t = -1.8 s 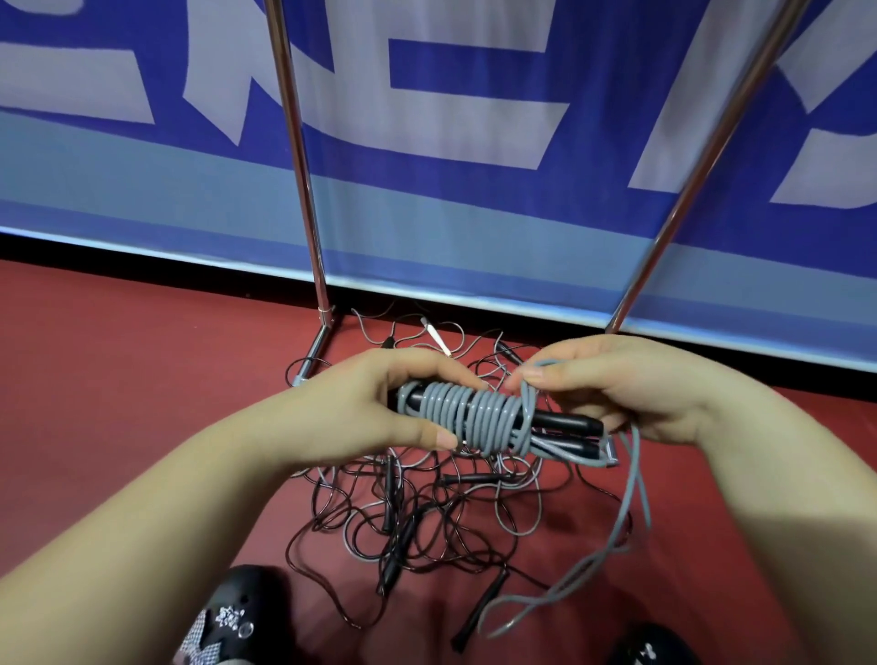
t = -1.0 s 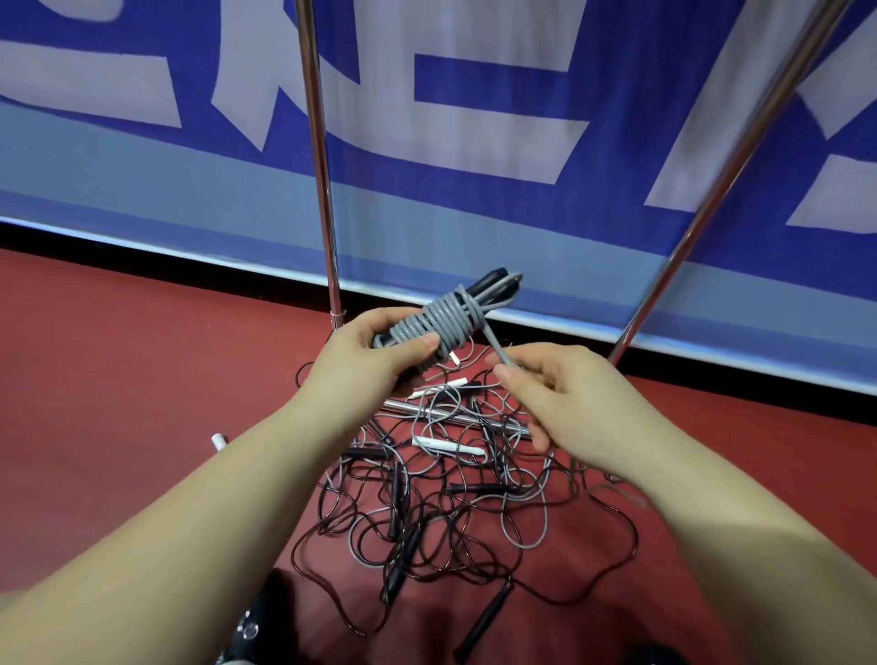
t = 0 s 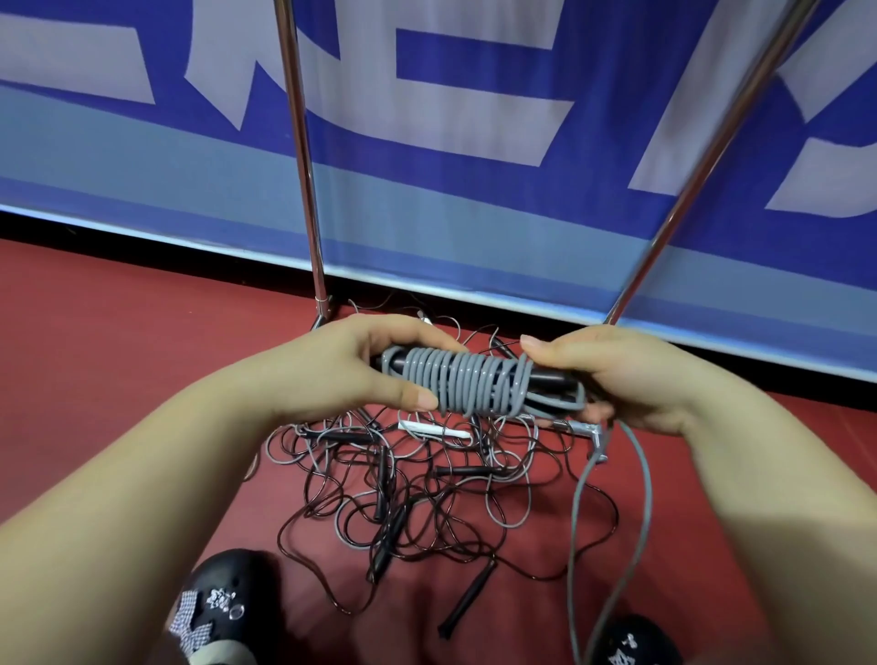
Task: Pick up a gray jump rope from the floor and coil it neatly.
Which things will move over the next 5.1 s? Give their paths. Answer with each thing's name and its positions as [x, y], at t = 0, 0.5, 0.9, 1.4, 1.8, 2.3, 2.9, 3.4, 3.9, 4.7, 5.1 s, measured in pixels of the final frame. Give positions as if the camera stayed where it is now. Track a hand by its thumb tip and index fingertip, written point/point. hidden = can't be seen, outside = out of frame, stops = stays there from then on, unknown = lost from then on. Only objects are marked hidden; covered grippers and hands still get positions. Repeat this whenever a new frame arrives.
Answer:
gray jump rope with black handles: [474, 383] [467, 302] [470, 297] [450, 330] [424, 331] [387, 342] [447, 405] [450, 365] [388, 339] [466, 380] [442, 353]
left hand: [438, 411]/[473, 359] [437, 327]/[463, 312] [467, 324]/[468, 302] [455, 335]/[450, 322] [451, 335]/[458, 303] [400, 316]/[419, 297] [460, 430]/[465, 396] [453, 382]/[485, 336] [400, 328]/[401, 295] [462, 402]/[497, 350] [448, 352]/[469, 312]
right hand: [512, 345]/[536, 404] [519, 289]/[496, 279] [512, 260]/[505, 305] [481, 283]/[470, 318] [450, 310]/[434, 331] [472, 349]/[475, 352] [467, 365]/[486, 379] [487, 329]/[493, 340] [459, 369]/[450, 375] [508, 302]/[519, 334] [492, 312]/[493, 342]

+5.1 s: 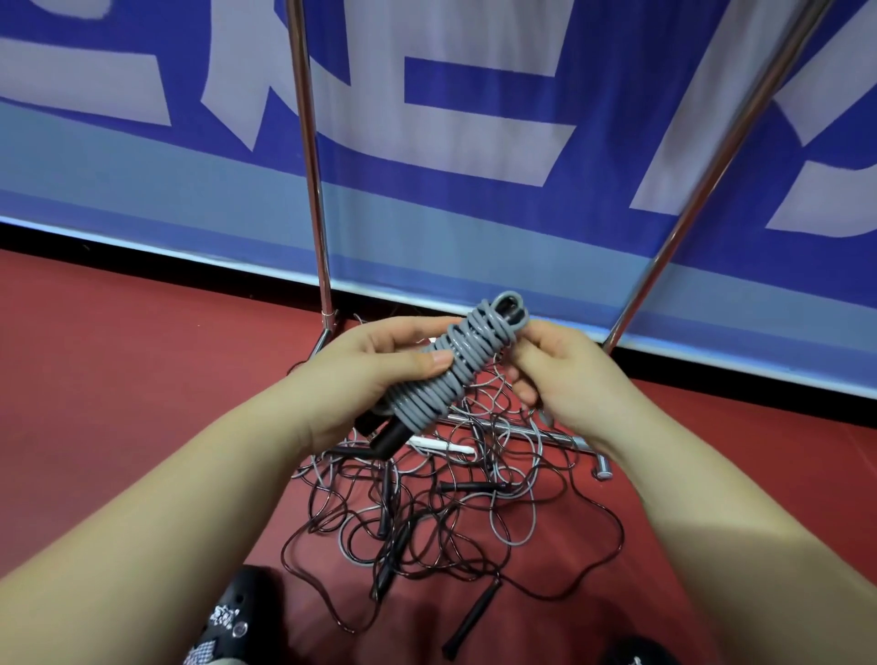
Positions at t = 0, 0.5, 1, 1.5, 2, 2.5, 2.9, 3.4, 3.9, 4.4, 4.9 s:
gray jump rope with black handles: [449, 373] [437, 344] [446, 340] [448, 339] [433, 409] [434, 402] [427, 429] [420, 438] [385, 455] [376, 483] [405, 444]
left hand: [457, 374]/[476, 334] [434, 363]/[436, 306] [451, 368]/[454, 313] [450, 363]/[454, 306] [468, 311]/[470, 343] [447, 321]/[458, 344] [473, 344]/[474, 412] unknown
right hand: [498, 333]/[499, 362] [474, 323]/[480, 375] [483, 297]/[472, 340] [480, 296]/[500, 340] [459, 334]/[481, 387] [477, 351]/[449, 342] [474, 368]/[460, 328] [469, 384]/[466, 366] [436, 409]/[458, 414] [420, 468]/[465, 469] [478, 358]/[452, 373]

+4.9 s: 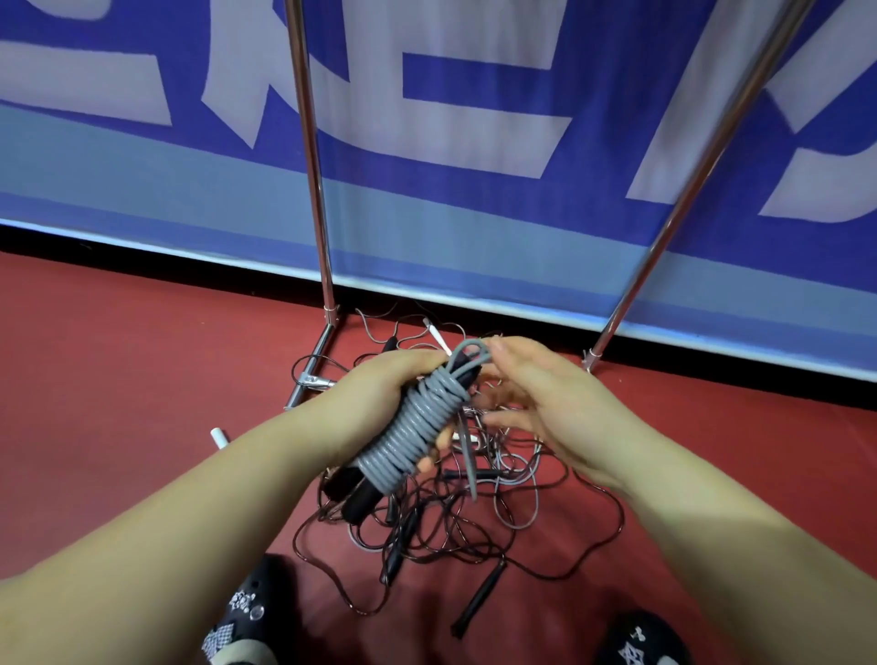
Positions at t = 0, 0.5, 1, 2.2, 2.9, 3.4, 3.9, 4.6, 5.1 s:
gray jump rope with black handles: [415, 425] [414, 392] [447, 384] [457, 381] [467, 387] [448, 389] [453, 381] [427, 380] [444, 401]
left hand: [451, 356]/[467, 394] [431, 311]/[457, 357] [447, 303]/[478, 328] [452, 304]/[474, 318] [457, 303]/[489, 328] [460, 301]/[480, 337] [450, 307]/[480, 334] [427, 297]/[440, 347] [457, 310]/[494, 330]
right hand: [482, 343]/[457, 358] [485, 364]/[492, 353] [483, 330]/[497, 278] [477, 307]/[461, 313] [482, 314]/[477, 273] [478, 312]/[469, 267] [488, 312]/[481, 281] [444, 334]/[455, 329] [562, 252]/[554, 268]

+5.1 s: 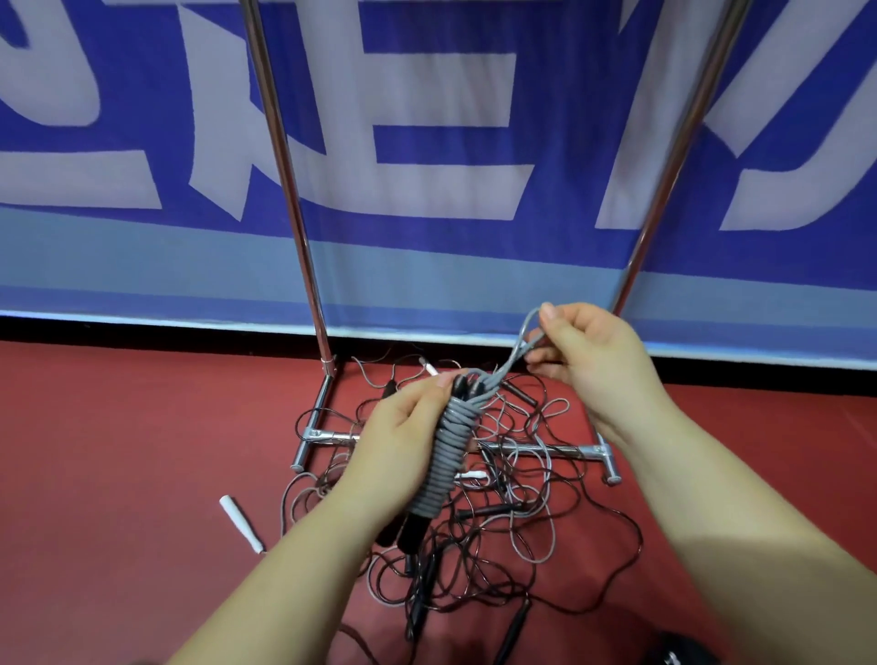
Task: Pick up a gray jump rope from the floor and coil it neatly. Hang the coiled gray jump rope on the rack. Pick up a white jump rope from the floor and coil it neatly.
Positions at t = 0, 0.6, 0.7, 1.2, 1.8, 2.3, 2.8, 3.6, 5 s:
gray jump rope with black handles: [448, 452] [509, 408] [529, 373] outside outside outside outside outside hidden
jump rope with white handles: [473, 476] [473, 476] [473, 476] [473, 476] [473, 476] [473, 476] [473, 476] [473, 476] [434, 473]
left hand: [450, 370]/[486, 386] [553, 261]/[552, 268] [571, 181]/[571, 188] outside outside outside outside [427, 247]/[432, 166] [425, 486]/[425, 466]
right hand: [539, 304]/[534, 320] [550, 190]/[564, 202] [569, 128]/[575, 130] outside outside outside outside [442, 263]/[436, 179] [435, 487]/[433, 473]

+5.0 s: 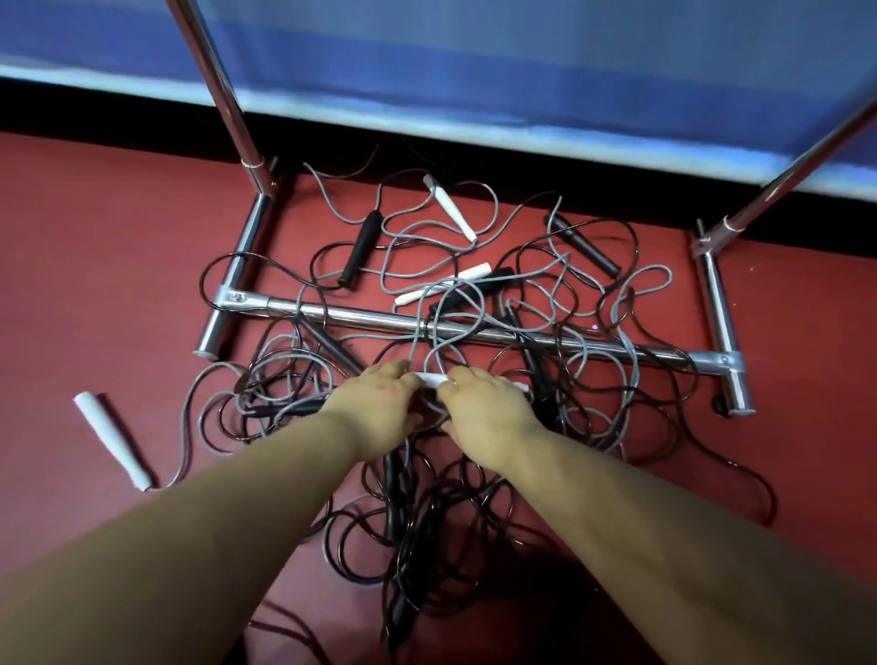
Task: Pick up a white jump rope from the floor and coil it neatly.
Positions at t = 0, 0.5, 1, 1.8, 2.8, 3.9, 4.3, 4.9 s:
left hand: [425, 410]/[426, 371] [415, 381]/[399, 375] unknown

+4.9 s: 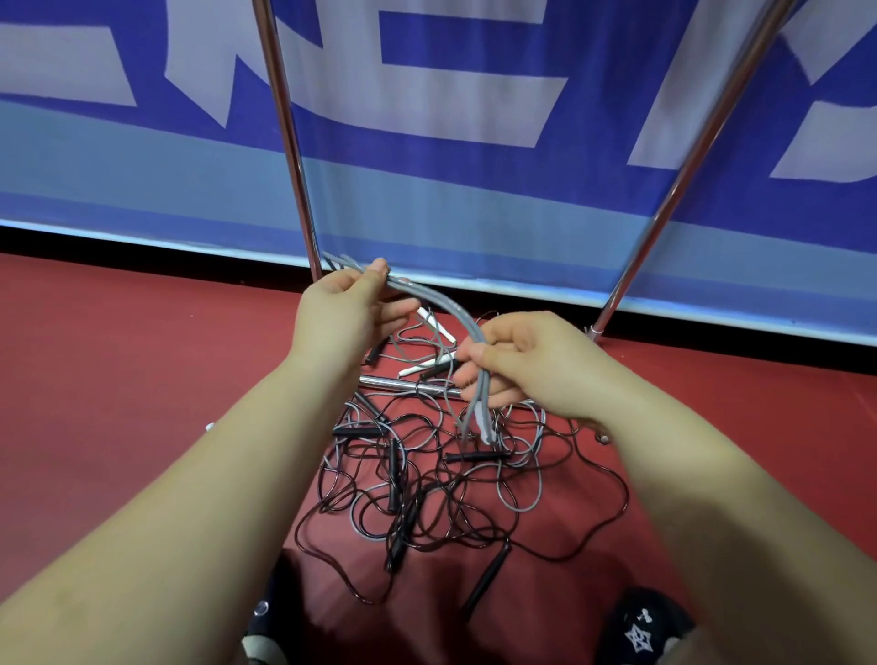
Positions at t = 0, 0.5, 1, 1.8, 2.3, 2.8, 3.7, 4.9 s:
jump rope with white handles: [484, 422] [483, 412] [471, 393] [487, 359] [492, 334] [526, 322] stops
left hand: [385, 260]/[396, 276] [494, 331]/[510, 385] [441, 300]/[462, 321] [388, 286]/[420, 297] [428, 296]/[452, 335] [429, 329]/[441, 343] [478, 374]/[483, 380] [464, 361]/[463, 376]
right hand: [464, 347]/[455, 358] [566, 273]/[552, 268] [448, 340]/[449, 361] [457, 372]/[444, 346] [467, 310]/[467, 311] [497, 310]/[490, 300] [506, 305]/[497, 302] [509, 295]/[498, 291]

